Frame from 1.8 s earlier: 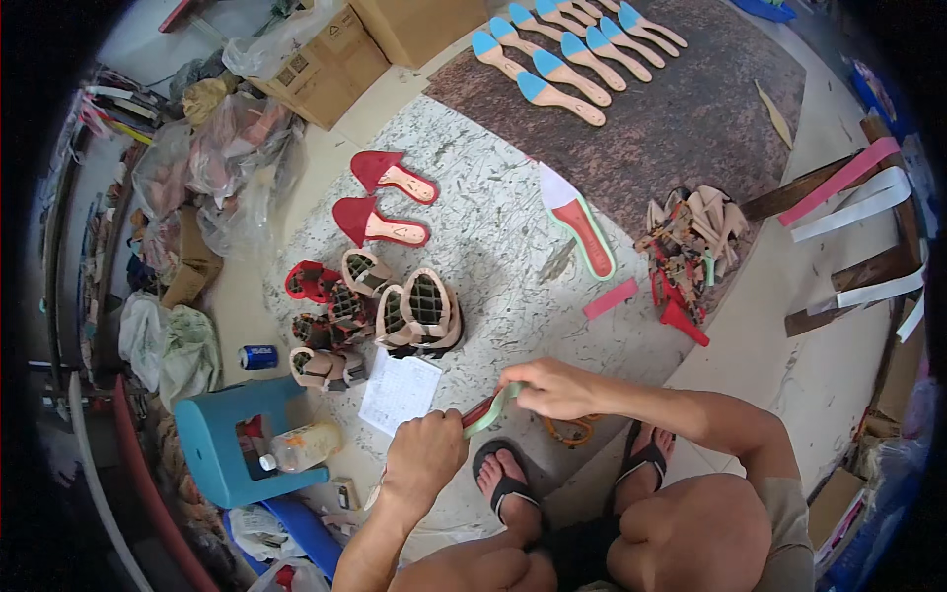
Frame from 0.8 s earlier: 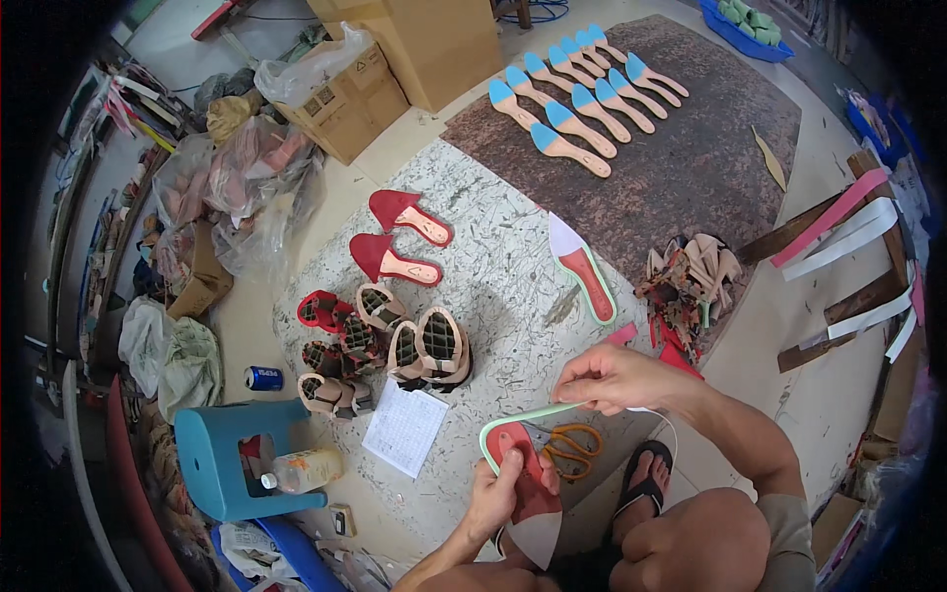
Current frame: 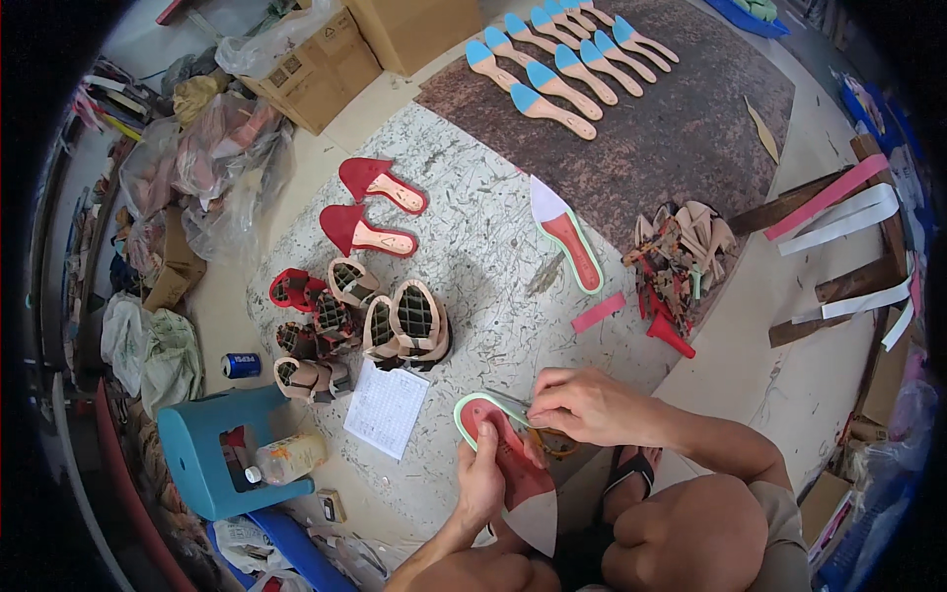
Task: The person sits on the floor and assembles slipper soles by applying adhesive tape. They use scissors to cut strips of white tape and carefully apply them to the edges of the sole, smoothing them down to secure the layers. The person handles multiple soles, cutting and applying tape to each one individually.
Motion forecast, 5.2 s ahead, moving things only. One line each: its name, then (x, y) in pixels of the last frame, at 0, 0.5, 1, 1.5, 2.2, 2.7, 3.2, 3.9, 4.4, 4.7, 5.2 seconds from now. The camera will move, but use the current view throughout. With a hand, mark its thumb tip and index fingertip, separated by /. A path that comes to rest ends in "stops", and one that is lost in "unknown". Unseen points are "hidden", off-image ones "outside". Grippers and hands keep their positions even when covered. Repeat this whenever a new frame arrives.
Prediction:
red sole with white toe and green edging: (513, 468) (514, 463) (510, 456) (501, 451) (495, 454) (497, 449) (497, 444) (497, 434) (477, 450) (470, 447) (459, 443)
light green tape strip: (518, 414) (512, 417) (505, 416) (505, 425) (503, 432) (479, 406) (478, 397) (507, 408) (528, 437) (534, 446) (529, 448)
left hand: (479, 419)/(515, 434) (478, 414)/(517, 430) (469, 402)/(512, 402) (434, 402)/(479, 405) (429, 408)/(473, 409) (448, 398)/(480, 414) (449, 398)/(482, 404) (490, 409)/(504, 390) (474, 417)/(498, 420) (453, 412)/(476, 409) (441, 413)/(467, 413)
right hand: (540, 418)/(539, 418) (531, 429)/(539, 431) (519, 427)/(525, 425) (523, 429)/(528, 424) (525, 440)/(531, 438) (496, 422)/(502, 414) (493, 409)/(508, 406) (523, 421)/(527, 411) (568, 446)/(566, 438) (560, 463)/(574, 453) (552, 464)/(565, 454)

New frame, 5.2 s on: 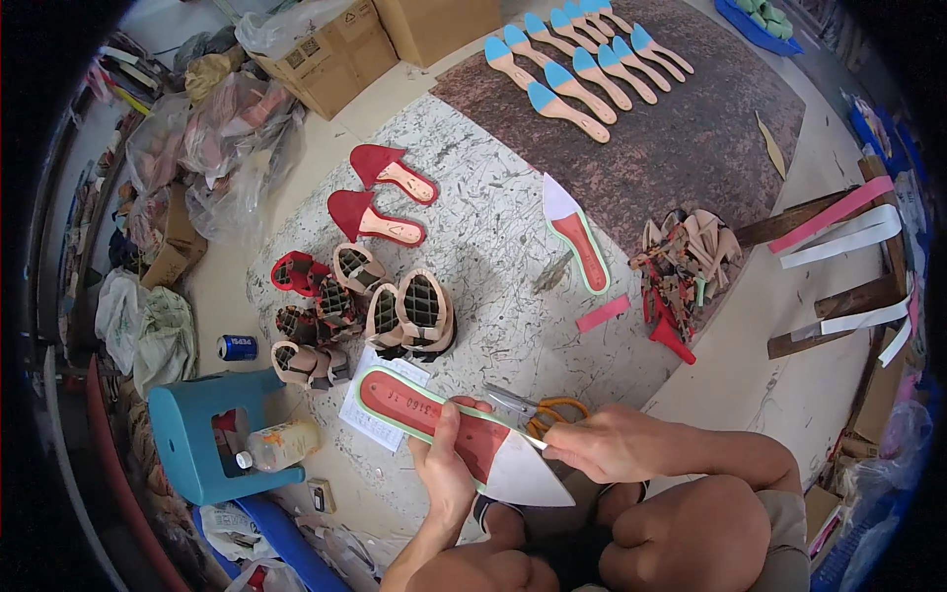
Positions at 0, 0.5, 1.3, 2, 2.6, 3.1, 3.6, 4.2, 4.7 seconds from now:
red sole with white toe and green edging: (462, 435) (450, 435) (532, 420) (505, 383) (521, 369) (524, 380) (519, 372) (526, 366) (545, 375)
light green tape strip: (534, 441) (525, 439) (623, 461) (540, 347) (565, 327) (566, 317) (548, 305) stops
orange-handled scissors: (542, 408) (542, 408) (542, 408) (574, 418) (589, 447) (585, 431) (581, 339) stops
left hand: (444, 404)/(470, 405) (432, 408)/(456, 407) (537, 390)/(559, 392) (494, 347)/(514, 352) (515, 338)/(526, 337) (520, 349)/(538, 353) (540, 362)/(548, 357) (541, 357)/(544, 356) (529, 346)/(544, 389)
right hand: (554, 459)/(568, 450) (553, 455)/(567, 441) (616, 496)/(638, 486) (539, 432)/(549, 408) (576, 486)/(576, 442) (566, 462)/(588, 417) (584, 384)/(582, 375) (574, 392)/(574, 383) (585, 393)/(589, 394)

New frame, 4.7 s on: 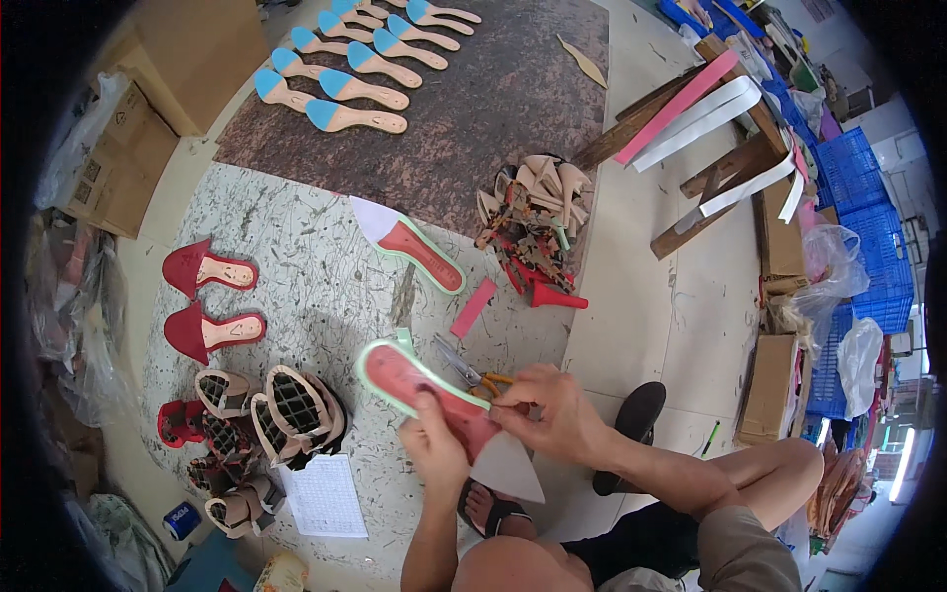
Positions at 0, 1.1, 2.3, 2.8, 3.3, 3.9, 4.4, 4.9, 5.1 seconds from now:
red sole with white toe and green edging: (451, 414) (490, 401) (524, 417) (500, 380) (468, 394) (465, 430) (480, 399) stops
left hand: (419, 395)/(459, 424) (483, 382)/(494, 399) (519, 408)/(523, 397) (503, 406)/(493, 366) (503, 417)/(504, 379) (482, 436)/(435, 450) (458, 412)/(439, 428) (447, 399)/(468, 417) (442, 395)/(471, 386)
right hand: (501, 411)/(506, 408) (471, 344)/(492, 364) (479, 371)/(480, 346) (528, 342)/(505, 336) (521, 376)/(520, 372) (523, 416)/(507, 412) (499, 366)/(508, 383) (486, 348)/(486, 345) (479, 368)/(466, 343)

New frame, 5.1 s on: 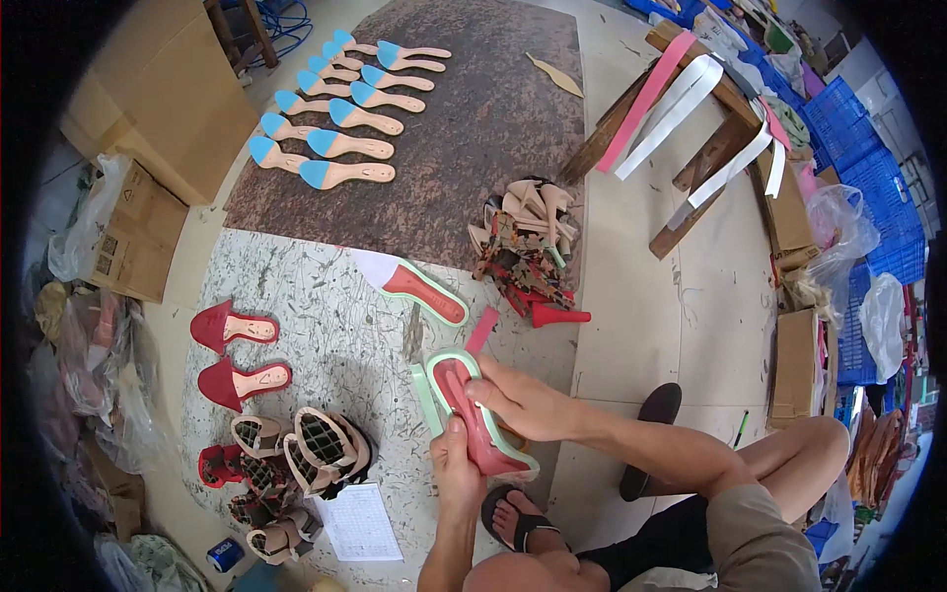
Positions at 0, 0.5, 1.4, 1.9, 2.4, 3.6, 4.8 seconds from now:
red sole with white toe and green edging: (475, 420) (427, 412) (426, 416) (445, 419) (470, 425) (460, 485) (407, 491)
left hand: (448, 421)/(475, 410) (403, 420)/(424, 393) (405, 416)/(437, 425) (430, 419)/(460, 414) (456, 422)/(485, 434) (450, 447)/(427, 404) (381, 401)/(406, 378)
right hand: (472, 394)/(462, 371) (505, 453)/(490, 415) (485, 450)/(482, 449) (473, 422)/(478, 418) (477, 404)/(486, 400) (534, 422)/(515, 403) (467, 407)/(464, 409)

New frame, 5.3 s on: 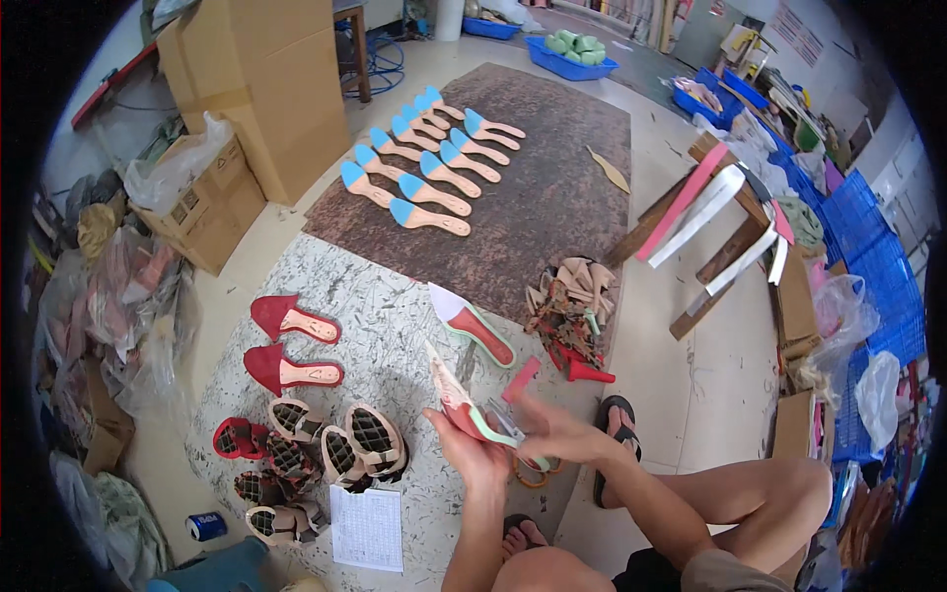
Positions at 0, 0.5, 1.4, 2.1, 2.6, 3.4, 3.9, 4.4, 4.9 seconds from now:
red sole with white toe and green edging: (466, 407) (475, 312) (350, 259) (367, 260) stops
red sole with white toe and green edging: (472, 324) (472, 324) (346, 268) (359, 264) stops
long white tape strip: (694, 212) (694, 212) (694, 212) (694, 212) (694, 212) (694, 212) (694, 212) (700, 186) (686, 183)
left hand: (435, 411)/(462, 392) (528, 503)/(519, 490) (546, 526)/(545, 515) (473, 441)/(474, 430) (504, 361)/(500, 341) (762, 275)/(756, 276) (722, 219)/(713, 213) (712, 201)/(704, 189) (707, 167)/(706, 179)
right hand: (512, 432)/(507, 411) (495, 354)/(511, 328) (397, 287)/(400, 258) (750, 229)/(751, 215) (778, 213)/(778, 200) (784, 246)/(773, 211) (791, 228)/(786, 207) (738, 189)/(736, 175) (730, 183)/(727, 167)

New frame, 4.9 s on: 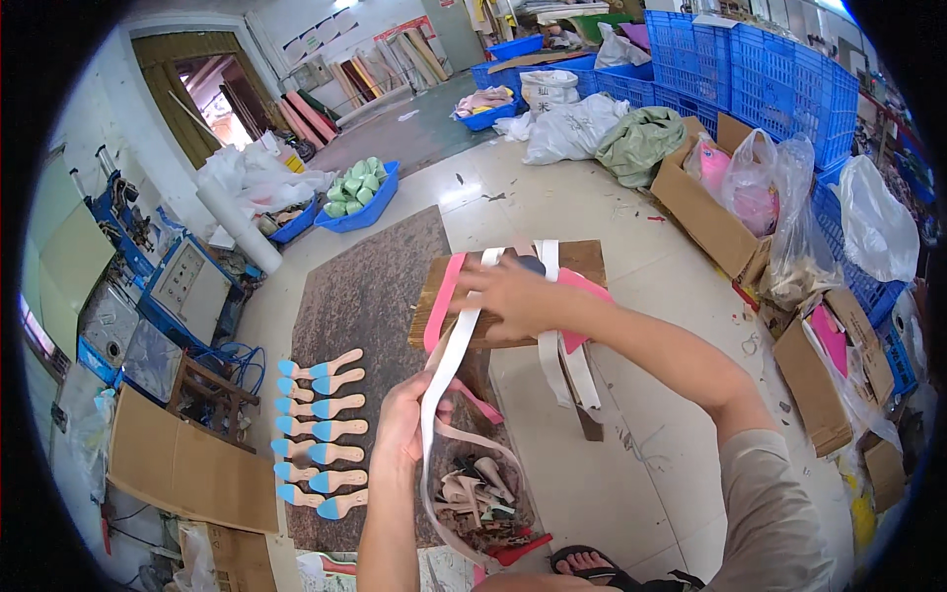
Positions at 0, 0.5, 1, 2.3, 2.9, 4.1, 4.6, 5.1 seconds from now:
long white tape strip: (441, 377) (296, 286) (331, 447) (695, 511) (448, 576) (484, 559) (475, 560) (462, 562)
beige sole with blue toe: (343, 503) (343, 503) (343, 503) (348, 501) (373, 586) (408, 590) outside outside
left hand: (426, 372)/(444, 371) (241, 294)/(255, 294) (286, 440)/(293, 425) (341, 497)/(339, 502) (374, 590)/(373, 585) (432, 587)/(441, 581) outside/(425, 591) outside
right hand: (482, 322)/(465, 304) (506, 325)/(487, 324) (354, 496)/(333, 456) (740, 509)/(747, 459) (436, 569)/(437, 571) (418, 576)/(423, 582) outside/(412, 586) outside/(406, 589)

